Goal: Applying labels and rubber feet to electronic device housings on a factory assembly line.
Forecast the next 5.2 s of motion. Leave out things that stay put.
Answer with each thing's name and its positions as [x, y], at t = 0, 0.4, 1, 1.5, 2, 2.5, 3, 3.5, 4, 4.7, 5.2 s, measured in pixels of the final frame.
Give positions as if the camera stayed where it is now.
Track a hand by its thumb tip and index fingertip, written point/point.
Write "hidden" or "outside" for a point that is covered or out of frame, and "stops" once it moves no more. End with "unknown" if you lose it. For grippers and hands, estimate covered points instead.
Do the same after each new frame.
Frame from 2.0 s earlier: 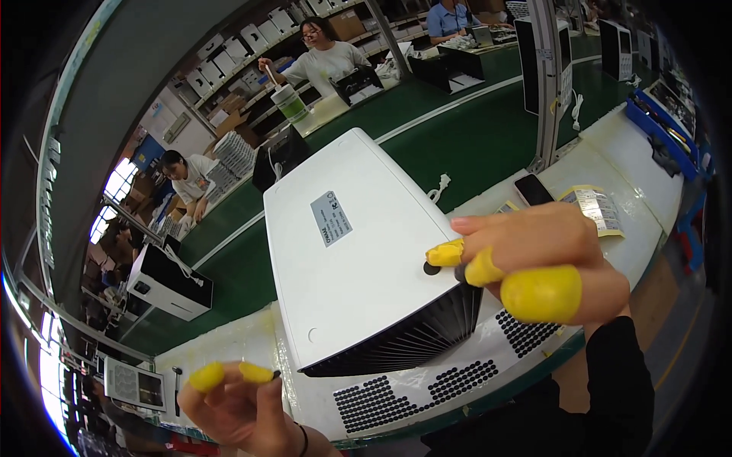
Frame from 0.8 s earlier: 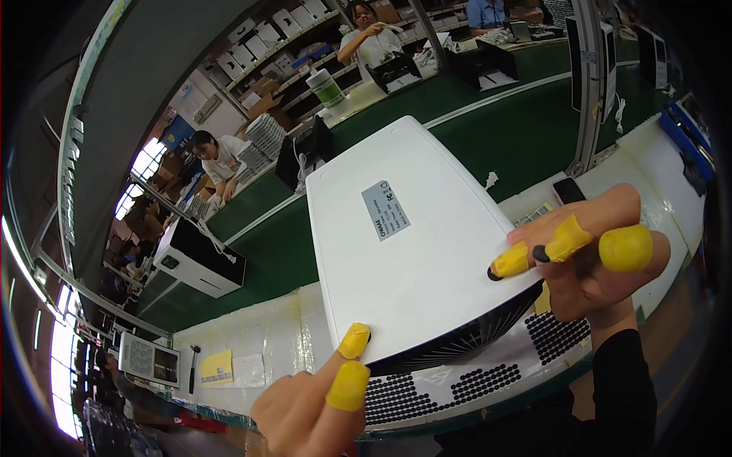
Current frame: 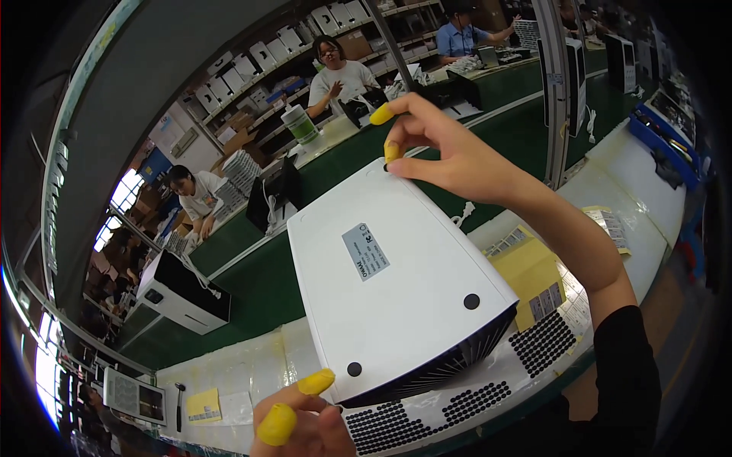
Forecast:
white and black device housing: [395, 283] [398, 292] [400, 297] [403, 298] [406, 299] [402, 305] [391, 307] [304, 349] [313, 248] [331, 203] [347, 181]
round black rubber foot: [471, 302] [471, 302] [471, 302] [471, 302] [471, 302] [471, 302] [502, 322] [335, 210] hidden hidden hidden
round black rubber foot: [353, 369] [353, 369] [353, 369] [353, 369] [353, 369] [353, 369] [382, 392] [238, 284] hidden hidden hidden
round black rubber foot: [387, 168] [371, 173] [374, 178] [375, 180] [376, 182] [377, 184] [384, 183] hidden hidden hidden hidden
round black rubber foot: hidden [310, 389] [296, 276] [304, 228] [308, 228] [307, 230] hidden hidden hidden hidden hidden
left hand: [333, 398]/[279, 378] [316, 397]/[202, 370] [293, 286]/[233, 250] [299, 227]/[270, 194] [289, 235]/[282, 190] [298, 224]/[277, 196] [319, 224]/[310, 194] [338, 309]/[331, 302] [343, 336]/[328, 326] [340, 337]/[325, 326] [297, 326]/[288, 321]
right hand: [397, 165]/[384, 116] [375, 171]/[356, 141] [385, 175]/[368, 150] [372, 179]/[356, 167] [373, 180]/[358, 166] [389, 176]/[383, 165] [543, 311]/[507, 228] [379, 232]/[389, 148] [295, 137]/[317, 102] [342, 168]/[361, 127] [360, 300]/[355, 282]

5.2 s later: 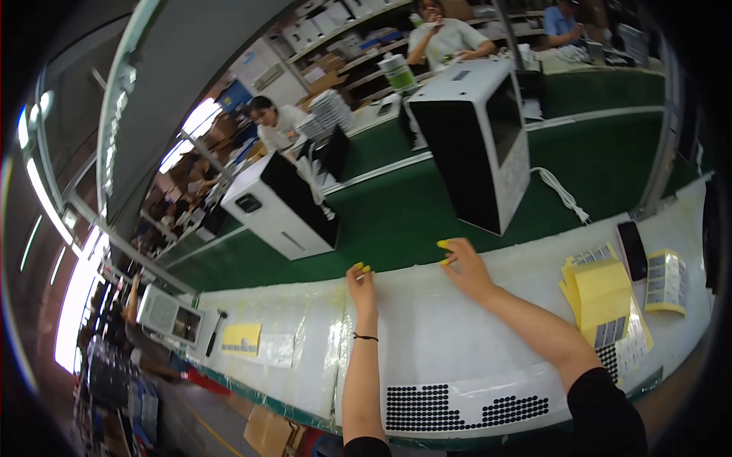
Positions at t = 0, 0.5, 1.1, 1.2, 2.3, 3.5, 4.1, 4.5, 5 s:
white and black device housing: [280, 207] [280, 207] [280, 207] [280, 207] [280, 207] [280, 207] [280, 207] [280, 207] [333, 185]
left hand: [369, 273]/[361, 266] [380, 278]/[372, 269] [382, 276]/[372, 268] [385, 276]/[373, 267] [388, 275]/[376, 269] [389, 274]/[380, 269] [389, 273]/[381, 269] [343, 256]/[335, 249] [285, 173]/[289, 181]
right hand: [445, 261]/[446, 242] [450, 264]/[452, 248] [447, 264]/[451, 249] [448, 264]/[450, 249] [447, 266]/[446, 258] stops

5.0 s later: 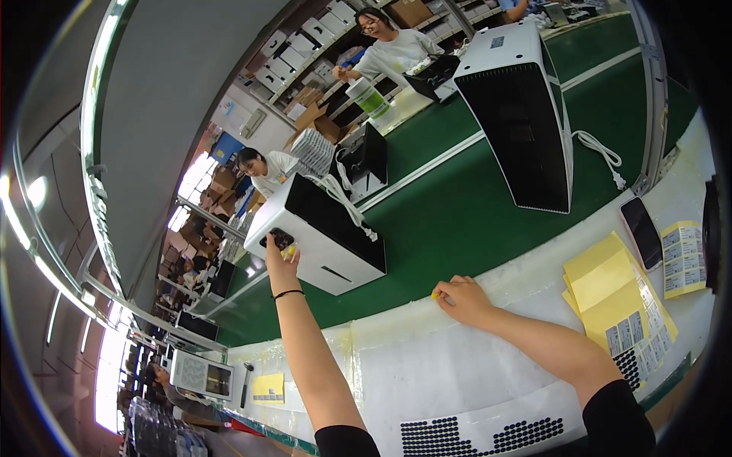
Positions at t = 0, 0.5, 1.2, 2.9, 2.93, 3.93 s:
white and black device housing: [319, 234] [327, 228] [334, 224] [343, 296] [350, 298] [454, 313]
left hand: [269, 234]/[276, 239] [271, 226]/[280, 235] [277, 226]/[282, 248] [286, 317]/[294, 292] [286, 318]/[294, 290] [431, 398]/[370, 354]
right hand: [442, 300]/[440, 298] [441, 300]/[440, 298] [442, 300]/[441, 297] [439, 228]/[427, 260] [441, 228]/[423, 258] [480, 194]/[459, 207]

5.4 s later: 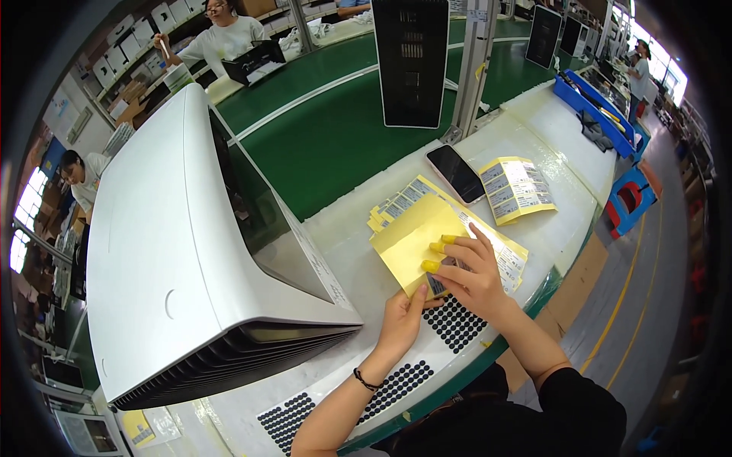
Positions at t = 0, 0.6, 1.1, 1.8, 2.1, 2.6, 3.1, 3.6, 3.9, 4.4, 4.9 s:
white and black device housing: [212, 257] [212, 257] [212, 257] [212, 257] [194, 269] [255, 349] [259, 349] [258, 355] [256, 359] [257, 348] [246, 331]
silver product label: [440, 278] [438, 279] [477, 272] [468, 236] [236, 153] [242, 389] [274, 397] [261, 411] [258, 411] [250, 443] [153, 356]
left hand: [425, 287]/[436, 282] [422, 286]/[434, 279] [418, 279]/[433, 279] [123, 395]/[70, 373] [110, 390]/[71, 291] outside outside outside outside outside outside/[108, 453]
right hand: [441, 280]/[438, 269] [439, 276]/[440, 270] [470, 271]/[473, 265] [501, 195]/[502, 163] [125, 125]/[127, 51] [157, 443]/[18, 255] outside/[25, 192] unknown

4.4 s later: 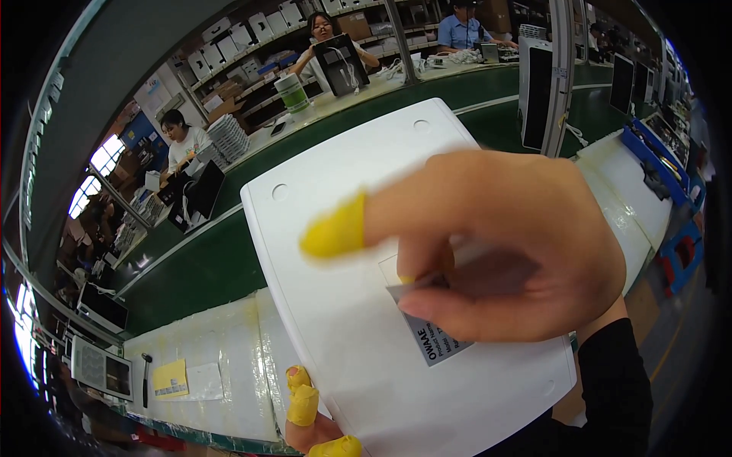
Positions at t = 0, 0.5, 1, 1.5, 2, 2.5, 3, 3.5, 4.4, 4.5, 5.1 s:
white and black device housing: [400, 291] [406, 269] [353, 244] [336, 234] [336, 234] [336, 234] [336, 234] [336, 234] [345, 226] stops
silver product label: [432, 320] [394, 232] [310, 161] stops
round black rubber foot: hidden hidden hidden hidden hidden [365, 203] [393, 209] [397, 215] [408, 209] stops
round black rubber foot: hidden hidden hidden hidden hidden hidden [227, 323] [270, 278] [285, 277] stops
round black rubber foot: hidden hidden hidden hidden hidden hidden hidden [408, 218] [331, 103] [328, 108] [328, 111]
left hand: [440, 382]/outside [378, 429]/[245, 334] [264, 282]/[209, 231] [412, 380]/[403, 356] [433, 391]/[430, 365] [414, 387]/[407, 368] [220, 325]/[114, 303] [260, 275]/[182, 216] [320, 329]/[276, 302] [320, 330]/[279, 308] [307, 329]/[276, 310]
right hand: [422, 308]/[347, 235] [460, 68]/[444, 10] [464, 366]/[455, 355] [457, 382]/[436, 376] [485, 325]/[483, 319] [402, 189]/[373, 157] [416, 200]/[410, 163] [428, 240]/[426, 227] [334, 101]/[325, 59] [333, 105]/[323, 67] [351, 111]/[327, 87]

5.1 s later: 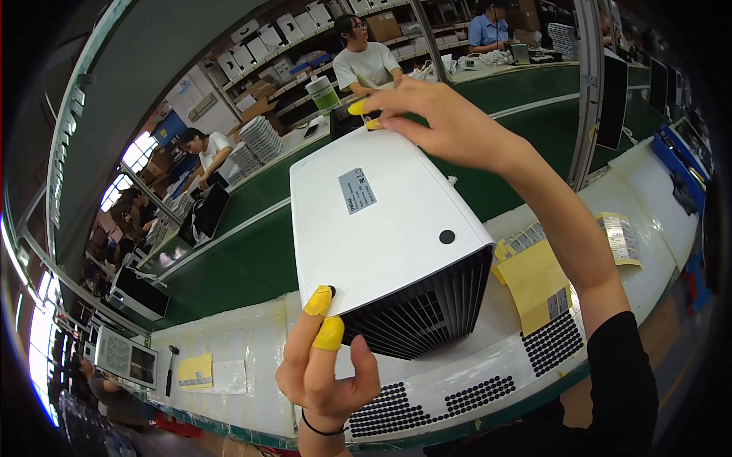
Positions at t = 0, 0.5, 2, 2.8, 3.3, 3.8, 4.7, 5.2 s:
white and black device housing: [387, 242] [392, 238] [387, 238] [359, 177] [382, 153] [410, 145] stops
silver product label: [357, 191] [357, 191] [352, 191] [363, 111] [367, 86] [376, 85] hidden hidden
left hand: [348, 339]/[322, 323] [279, 192]/[238, 163] [304, 155]/[302, 134] [364, 296]/[348, 284] unknown
right hand: [392, 130]/[369, 105] [371, 122]/[364, 113] [507, 218]/[477, 174] [338, 116]/[367, 78] [383, 143]/[401, 96] [475, 342]/[469, 330] [468, 356]/[459, 349] [468, 362]/[459, 357]

